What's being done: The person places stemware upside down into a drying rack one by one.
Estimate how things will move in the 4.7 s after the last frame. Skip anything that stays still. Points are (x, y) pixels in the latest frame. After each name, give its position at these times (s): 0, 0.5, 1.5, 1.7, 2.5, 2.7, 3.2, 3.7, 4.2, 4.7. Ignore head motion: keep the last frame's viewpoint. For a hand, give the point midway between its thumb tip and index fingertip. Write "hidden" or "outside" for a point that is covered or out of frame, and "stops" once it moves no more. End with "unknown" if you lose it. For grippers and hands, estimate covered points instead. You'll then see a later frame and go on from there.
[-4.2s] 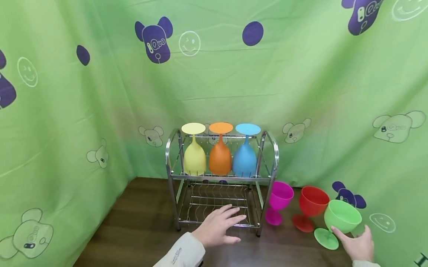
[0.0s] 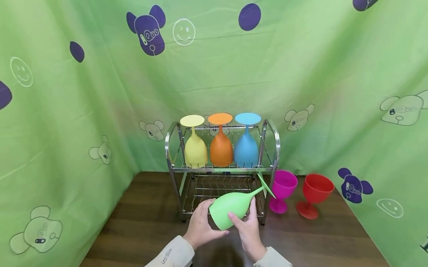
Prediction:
green plastic goblet: (237, 206) (239, 206) (239, 196) (238, 194) (244, 196) stops
left hand: (233, 216) (219, 215) (177, 184) (180, 179) (186, 176) (186, 176) (187, 175) (186, 178) (186, 177) (184, 189)
right hand: (253, 202) (254, 203) (254, 196) (252, 196) (255, 198) (255, 198) (256, 197) (259, 200) (290, 203) (338, 199)

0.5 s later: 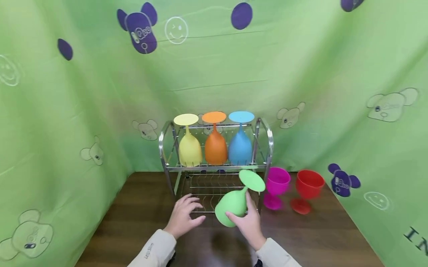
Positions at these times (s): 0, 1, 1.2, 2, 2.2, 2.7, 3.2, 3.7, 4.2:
green plastic goblet: (236, 202) (235, 192) (234, 191) (240, 193) stops
left hand: (214, 213) (172, 184) (174, 179) (181, 175) (181, 176) (181, 175) (181, 177) (180, 177) (179, 188)
right hand: (249, 200) (248, 193) (247, 193) (249, 195) (249, 196) (250, 194) (253, 197) (283, 199) (328, 194)

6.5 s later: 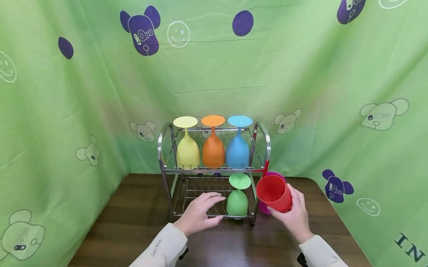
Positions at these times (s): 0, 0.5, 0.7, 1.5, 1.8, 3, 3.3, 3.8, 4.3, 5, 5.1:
red plastic goblet: (275, 194) (250, 201) (240, 202) (221, 206) (220, 201) (225, 204) (226, 202) (222, 200) (219, 197) stops
left hand: (235, 208) (244, 202) (240, 200) (226, 204) (219, 203) (213, 213) (193, 200) (176, 183) (177, 179) stops
right hand: (290, 196) (261, 200) (252, 203) (231, 207) (240, 203) (236, 203) (236, 203) (232, 202) (230, 198) stops

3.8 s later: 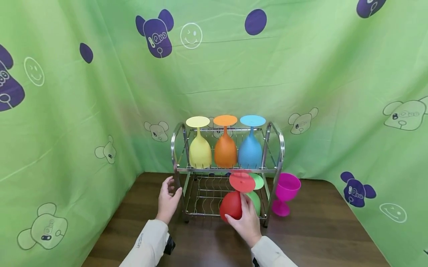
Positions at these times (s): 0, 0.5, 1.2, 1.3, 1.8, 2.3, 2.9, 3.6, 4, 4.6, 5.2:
red plastic goblet: (233, 200) (230, 196) (227, 195) (226, 195) (222, 191) (221, 192) (222, 194) (222, 196) (226, 195) stops
left hand: (188, 183) (190, 178) (191, 178) (191, 177) (191, 178) (191, 178) (191, 178) (192, 179) (191, 185) (194, 198) (234, 220)
right hand: (244, 203) (242, 199) (239, 198) (239, 198) (235, 194) (234, 196) (235, 200) (237, 202) (246, 211) (289, 215) (310, 195)

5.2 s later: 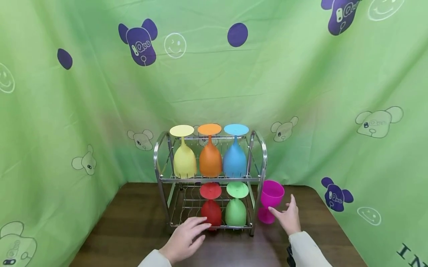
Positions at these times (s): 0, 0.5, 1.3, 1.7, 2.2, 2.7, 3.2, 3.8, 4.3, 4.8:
magenta plastic goblet: (271, 199) (271, 198) (278, 200) (280, 205) (272, 213) (241, 225) (219, 229) (212, 221) (213, 219) (209, 214)
left hand: (219, 230) (226, 246) (232, 239) (237, 231) (238, 226) (244, 222) (227, 225) (208, 227) (210, 231) (194, 222)
right hand: (293, 201) (284, 195) (292, 194) (295, 201) (287, 213) (256, 226) (228, 230) (242, 216) (232, 218) (225, 211)

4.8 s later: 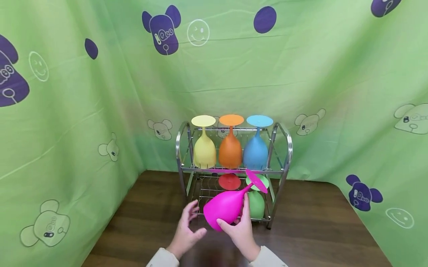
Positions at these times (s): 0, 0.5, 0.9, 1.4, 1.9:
magenta plastic goblet: (229, 205) (214, 203) (209, 198) (204, 196) (202, 196)
left hand: (213, 212) (195, 177) stops
right hand: (244, 204) (224, 206) (218, 201) (214, 198) (213, 200)

